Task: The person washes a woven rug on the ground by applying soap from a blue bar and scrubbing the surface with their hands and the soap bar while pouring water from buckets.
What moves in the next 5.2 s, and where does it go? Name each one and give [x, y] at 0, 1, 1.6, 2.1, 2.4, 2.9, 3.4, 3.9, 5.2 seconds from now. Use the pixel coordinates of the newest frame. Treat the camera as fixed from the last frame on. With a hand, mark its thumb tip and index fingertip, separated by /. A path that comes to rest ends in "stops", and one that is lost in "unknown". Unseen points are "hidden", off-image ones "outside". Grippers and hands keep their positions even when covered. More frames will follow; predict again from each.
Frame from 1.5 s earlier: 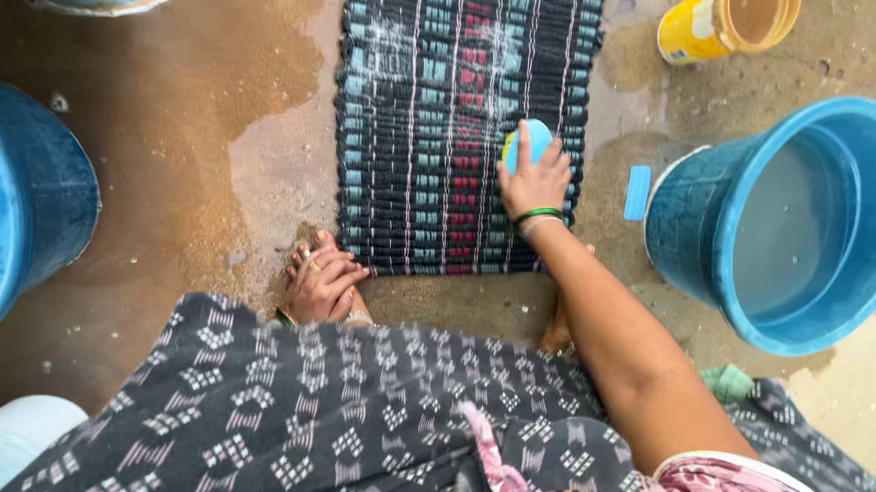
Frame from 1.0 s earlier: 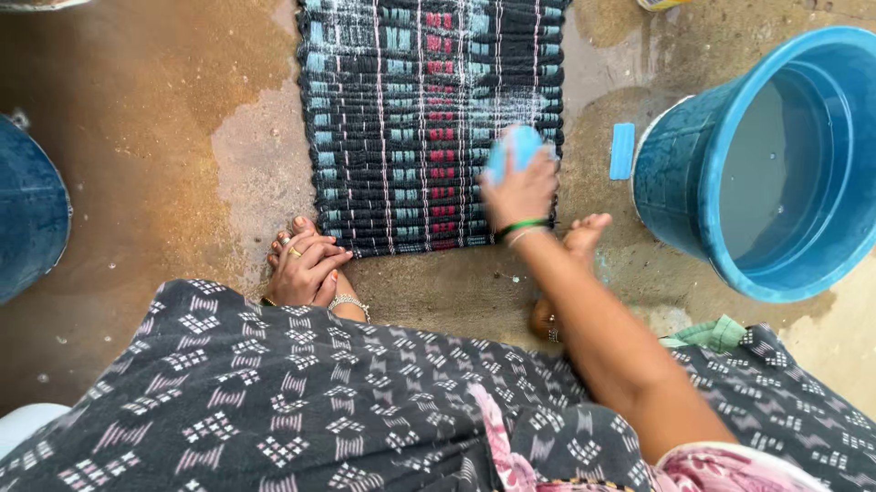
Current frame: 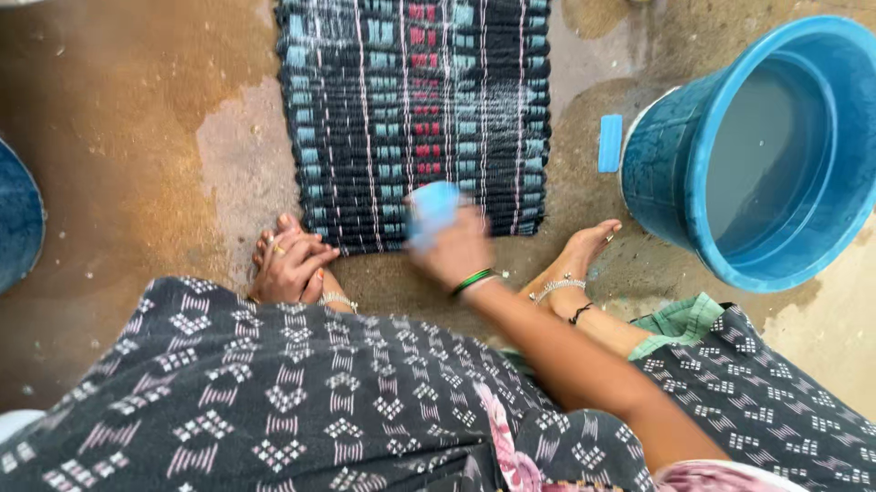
blue oval scrub brush: [434, 209] [392, 190] [491, 135] [503, 112] [385, 151] [384, 134] [374, 144] [377, 137] [462, 22]
left hand: [316, 275]/[331, 252] [316, 282]/[332, 257] [315, 284]/[331, 260] [315, 285]/[331, 260] [316, 286]/[331, 261] [314, 288]/[332, 263] [320, 288]/[335, 262] [316, 283]/[331, 257] [331, 287]/[324, 263]
right hand: [422, 246]/[432, 210] [407, 211]/[412, 173] [465, 164]/[484, 126] [470, 146]/[489, 111] [394, 180]/[398, 139] [401, 156]/[421, 109] [378, 167]/[391, 121] [388, 166]/[390, 123] [424, 56]/[445, 6]

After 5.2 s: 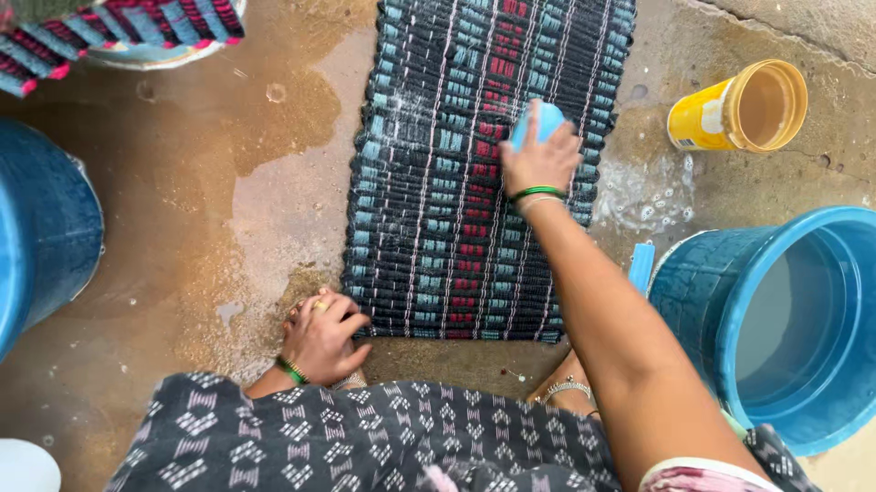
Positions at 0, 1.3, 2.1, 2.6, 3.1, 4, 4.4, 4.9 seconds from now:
blue oval scrub brush: [538, 128] [379, 120] [336, 237] [340, 228] [396, 231] [447, 281] [520, 188] [526, 238]
left hand: [364, 348]/[363, 322] [345, 330]/[353, 328] [351, 329]/[356, 324] [352, 328]/[357, 324] [352, 327]/[364, 315] [358, 323]/[365, 311] [355, 324]/[363, 319] [311, 286]/[336, 265]
right hand: [496, 149]/[525, 111] [380, 164]/[370, 129] [343, 227]/[361, 174] [345, 241]/[335, 206] [415, 252]/[399, 214] [459, 292]/[442, 261] [509, 231]/[514, 192] [518, 272]/[515, 236]

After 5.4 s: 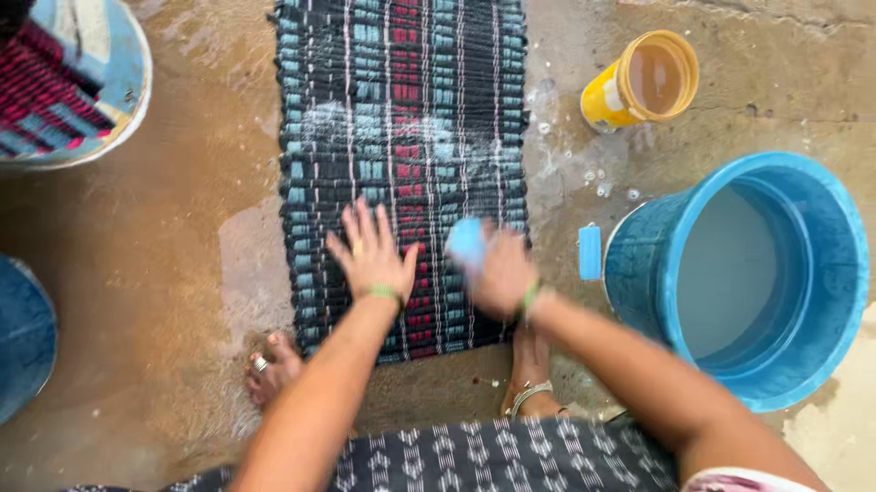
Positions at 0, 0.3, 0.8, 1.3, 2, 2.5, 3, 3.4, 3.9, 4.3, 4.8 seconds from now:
blue oval scrub brush: [468, 243] [507, 128] [509, 99] [496, 98] [423, 165] [407, 150] [448, 162] [350, 119] [344, 124] [342, 154] [320, 137]
left hand: [415, 249]/[380, 206] [413, 258]/[381, 215] [417, 256]/[382, 213] [419, 253]/[385, 209] [418, 256]/[377, 213] [413, 252]/[373, 212] [455, 193]/[462, 136] [377, 154]/[365, 112] [368, 163]/[355, 111] [361, 186]/[350, 132] [345, 170]/[325, 119]
right hand: [476, 272]/[459, 245] [487, 168]/[487, 132] [490, 140]/[492, 107] [485, 130]/[478, 98] [429, 201]/[405, 172] [418, 164]/[390, 134] [490, 195]/[511, 162] [487, 198]/[506, 165] stops

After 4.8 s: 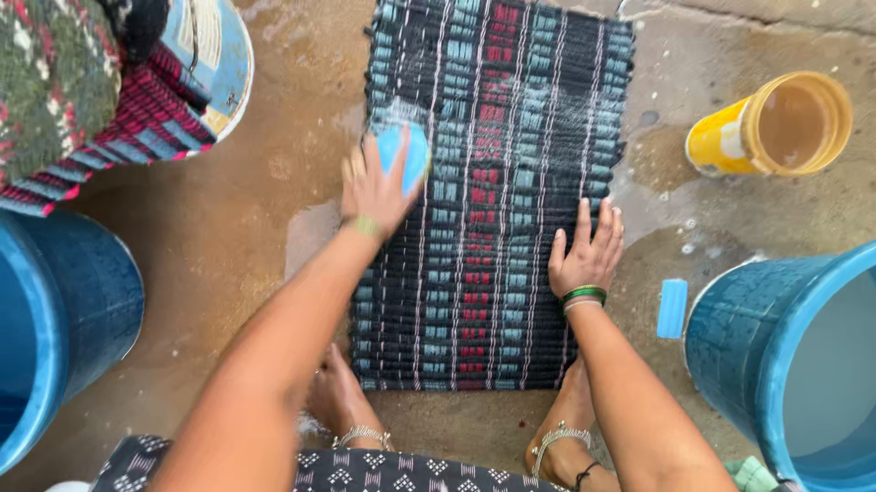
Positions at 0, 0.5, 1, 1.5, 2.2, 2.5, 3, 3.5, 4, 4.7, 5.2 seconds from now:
blue oval scrub brush: [402, 156] [389, 145] [361, 136] [389, 159] [448, 249] [455, 182] [483, 215] [500, 236] [516, 265] [529, 144] [542, 151]
left hand: [421, 189]/[410, 139] [409, 182]/[391, 134] [390, 163]/[361, 114] [413, 190]/[391, 142] [444, 274]/[462, 221] [461, 221]/[463, 175] [487, 239]/[498, 192] [502, 254]/[522, 202] [515, 281]/[543, 232] [539, 179]/[552, 125] [553, 180]/[564, 125]
right hand: [560, 235]/[586, 203] [560, 232]/[584, 201] [559, 233]/[584, 201] [560, 236]/[584, 205] [560, 236]/[585, 204] [561, 236]/[587, 204] [561, 238]/[587, 206] [562, 240]/[588, 209] [568, 243]/[588, 212] [582, 243]/[596, 216] [587, 244]/[601, 218]

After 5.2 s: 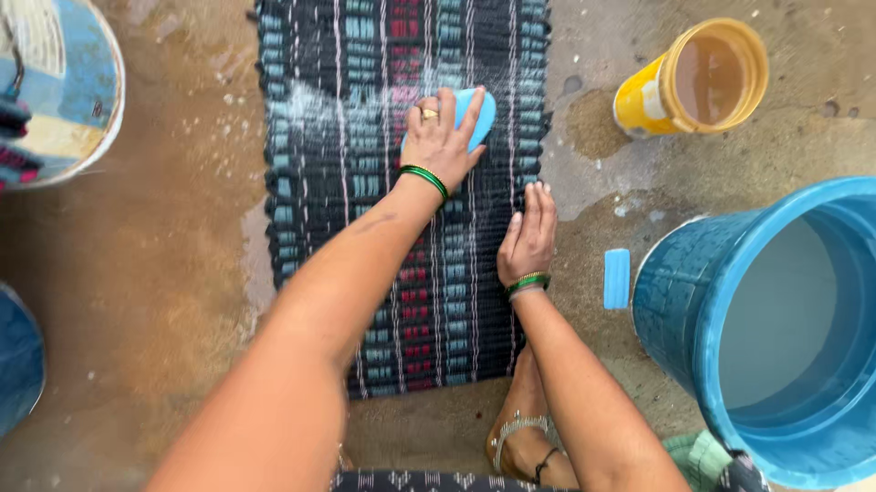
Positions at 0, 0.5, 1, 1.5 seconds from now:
blue oval scrub brush: [468, 119] [499, 136] [501, 156] [487, 151]
left hand: [480, 151]/[482, 89] [497, 178]/[512, 122] [493, 200]/[493, 130] [291, 216]/[263, 216]

